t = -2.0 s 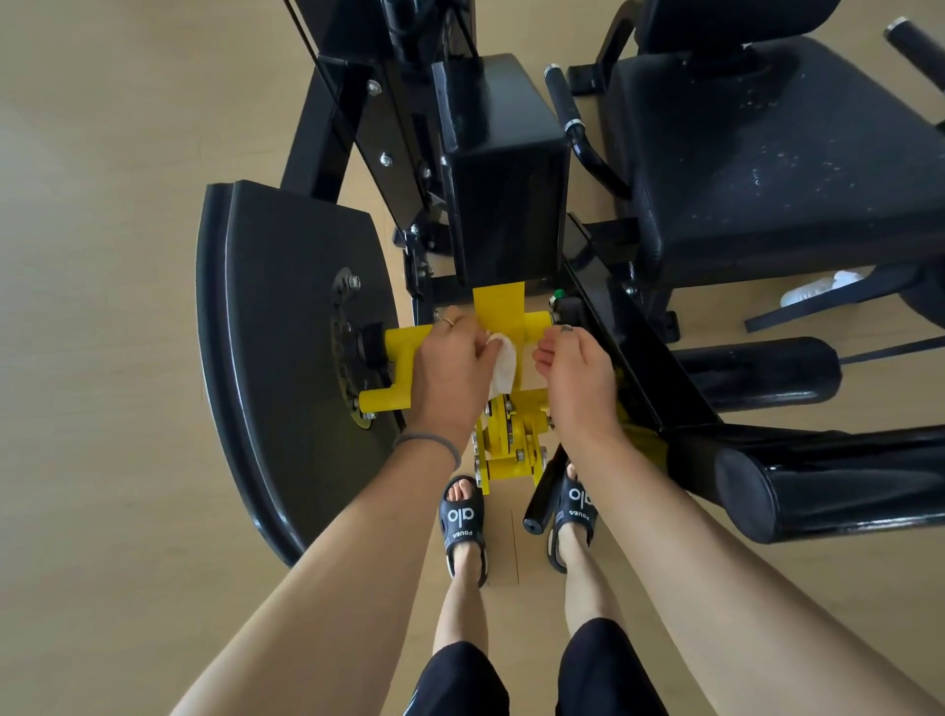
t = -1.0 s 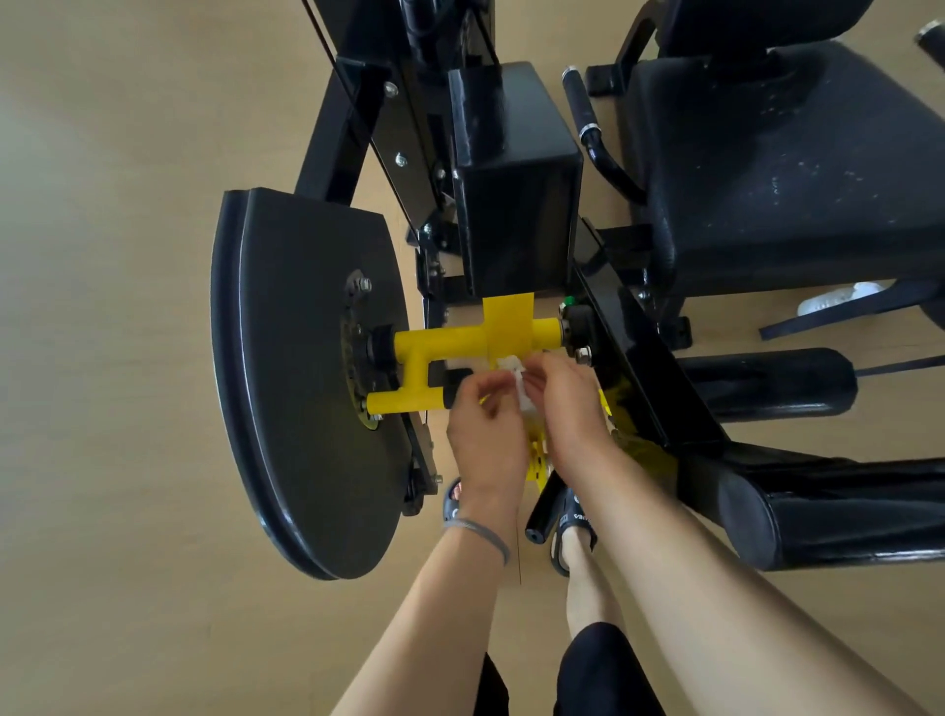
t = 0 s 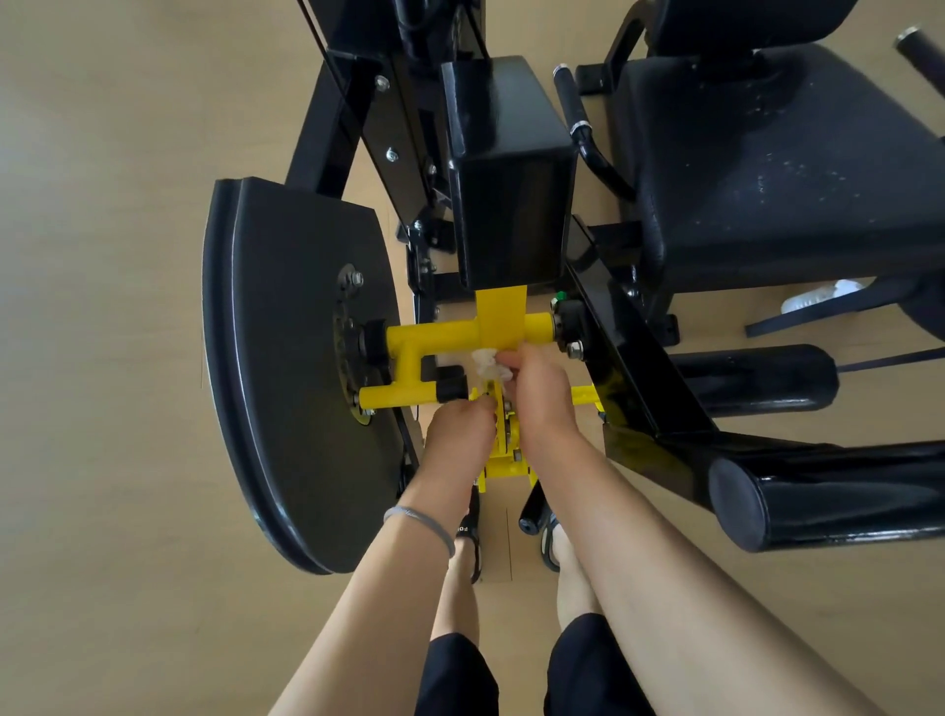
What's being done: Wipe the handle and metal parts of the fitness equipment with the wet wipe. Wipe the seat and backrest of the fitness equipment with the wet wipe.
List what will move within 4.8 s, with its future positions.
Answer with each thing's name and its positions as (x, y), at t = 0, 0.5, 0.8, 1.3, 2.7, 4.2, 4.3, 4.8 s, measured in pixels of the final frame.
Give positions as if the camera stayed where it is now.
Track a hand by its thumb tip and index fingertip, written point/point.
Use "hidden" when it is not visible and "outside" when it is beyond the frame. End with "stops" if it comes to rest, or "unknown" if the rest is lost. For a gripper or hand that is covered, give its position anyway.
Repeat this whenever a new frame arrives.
white wet wipe: (490, 365) (492, 359) (502, 365) (495, 356) (808, 695) outside outside outside
left hand: (497, 399)/(502, 418) (500, 360)/(482, 363) (481, 358)/(473, 358) (472, 355)/(463, 356) (801, 628)/(806, 655) outside outside outside
right hand: (503, 350)/(488, 361) (525, 345)/(489, 348) (541, 342)/(511, 348) (522, 343)/(489, 352) (872, 681)/(842, 643) outside outside outside

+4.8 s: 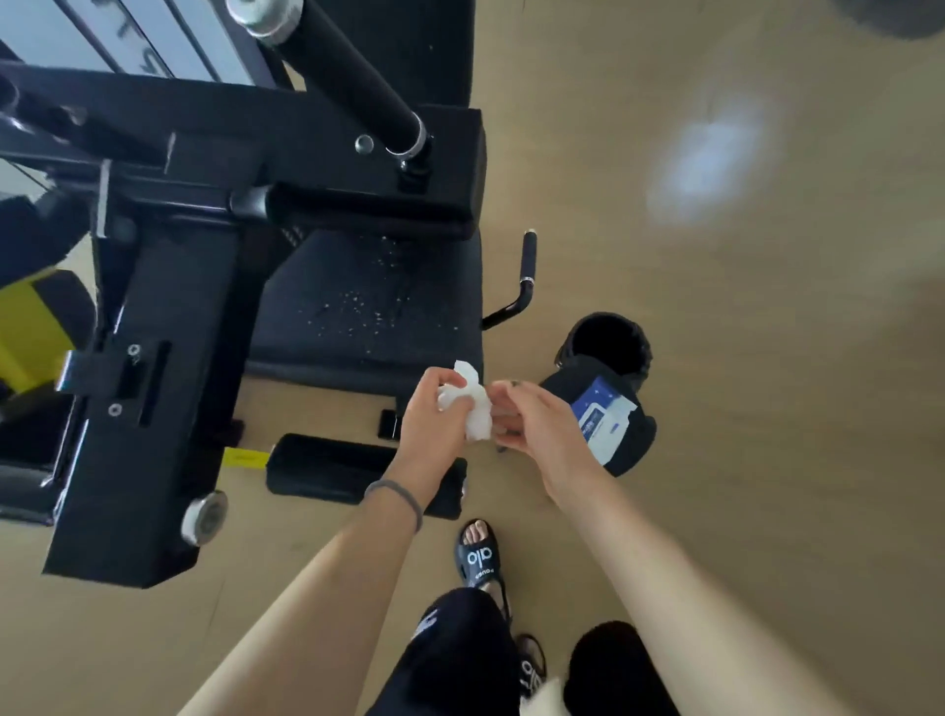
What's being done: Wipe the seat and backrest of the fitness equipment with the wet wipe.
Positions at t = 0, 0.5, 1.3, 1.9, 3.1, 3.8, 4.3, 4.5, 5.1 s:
white wet wipe: (470, 402) (445, 348) (450, 337) (441, 333) (438, 302) (430, 268) (425, 296) (425, 286) (441, 241)
left hand: (467, 397)/(469, 381) (441, 351)/(428, 340) (464, 347)/(465, 341) (454, 340)/(447, 336) (439, 322)/(417, 330) stops
right hand: (510, 386)/(488, 390) (510, 325)/(491, 319) (476, 334)/(449, 311) (469, 320)/(455, 307) (462, 309)/(430, 306) (454, 273)/(424, 278) (442, 299)/(413, 297) (443, 288)/(415, 284) (450, 244)/(432, 233)

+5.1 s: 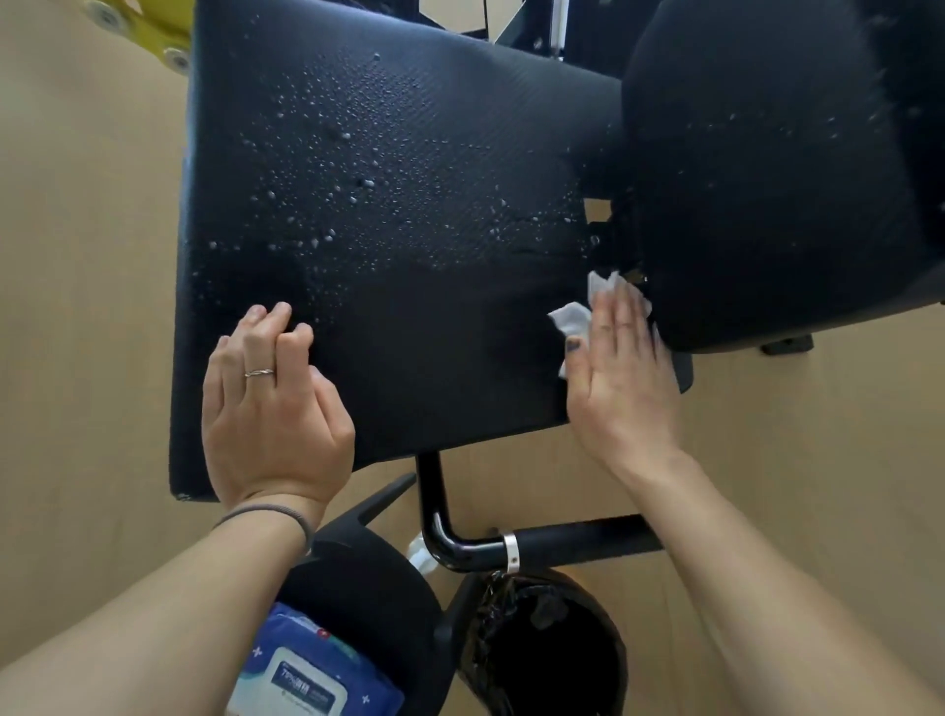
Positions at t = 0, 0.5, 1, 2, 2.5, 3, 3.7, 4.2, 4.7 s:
white wet wipe: (595, 313) (614, 334) (541, 236) (533, 204) (557, 113) (556, 156) (459, 118) (495, 230) (444, 181)
left hand: (307, 370)/(299, 333) (308, 369)/(298, 332) (309, 370)/(298, 333) (432, 312)/(424, 293) (435, 315)/(421, 288) (435, 313)/(421, 285) (433, 311)/(420, 285) (424, 315)/(419, 292) (404, 381)/(387, 321)
right hand: (583, 337)/(615, 287) (605, 353)/(646, 310) (514, 263)/(553, 222) (520, 222)/(543, 178) (531, 128)/(571, 97) (537, 166)/(593, 145) (446, 134)/(465, 89) (491, 257)/(497, 199) (439, 212)/(440, 153)

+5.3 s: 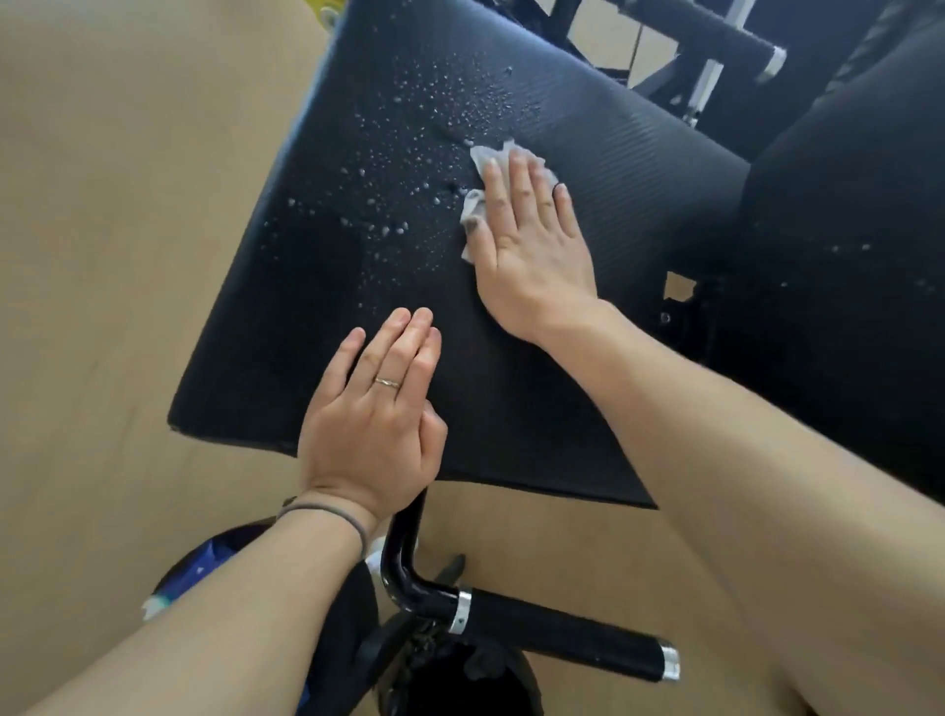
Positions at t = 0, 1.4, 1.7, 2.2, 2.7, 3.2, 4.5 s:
white wet wipe: (502, 188) (603, 98) (413, 90) outside (393, 14) outside (384, 223)
left hand: (421, 389)/(426, 328) (410, 335)/(404, 323) (413, 334)/(403, 324) (412, 333)/(408, 331) (416, 330)/(408, 328) (415, 334)/(411, 330) (446, 298)/(438, 227)
right hand: (486, 218)/(503, 158) (575, 104)/(616, 77) (407, 119)/(414, 61) outside (383, 39)/outside outside (469, 265)/(475, 206)

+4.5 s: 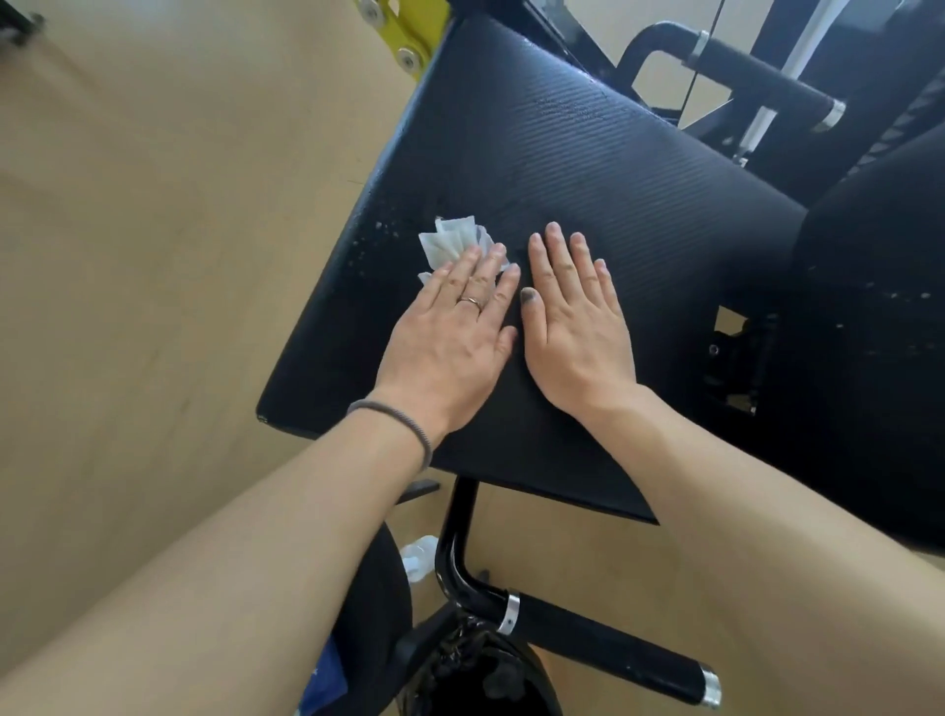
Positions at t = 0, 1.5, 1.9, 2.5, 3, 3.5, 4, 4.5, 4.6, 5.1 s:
white wet wipe: (461, 248) (371, 198) (294, 377) (368, 305) (579, 269) (500, 218) (618, 373) (630, 199) (637, 255) (764, 402)
left hand: (511, 318)/(507, 253) (395, 228)/(381, 185) (288, 378)/(287, 370) (417, 364)/(393, 302) (587, 326)/(612, 272) (527, 253)/(517, 195) (605, 401)/(658, 363) (638, 234)/(662, 189) (644, 288)/(666, 250) (745, 380)/(785, 410)
right hand: (533, 289)/(541, 236) (540, 289)/(547, 233) (538, 290)/(547, 234) (544, 283)/(550, 234) (672, 379)/(677, 340) (662, 384)/(671, 348) (716, 386)/(700, 358) (688, 363)/(677, 334) (707, 359)/(693, 337) outside

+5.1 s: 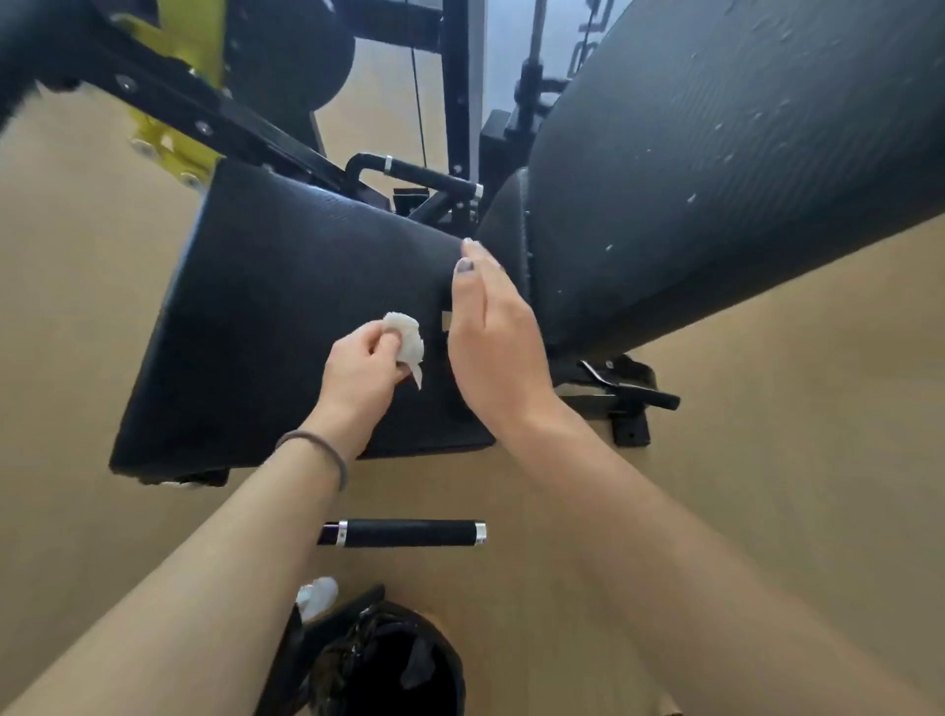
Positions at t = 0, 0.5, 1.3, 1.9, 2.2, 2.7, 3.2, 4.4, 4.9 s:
white wet wipe: (405, 343) outside outside outside outside outside outside outside outside
left hand: (392, 335)/(416, 344) outside outside outside outside outside outside outside outside

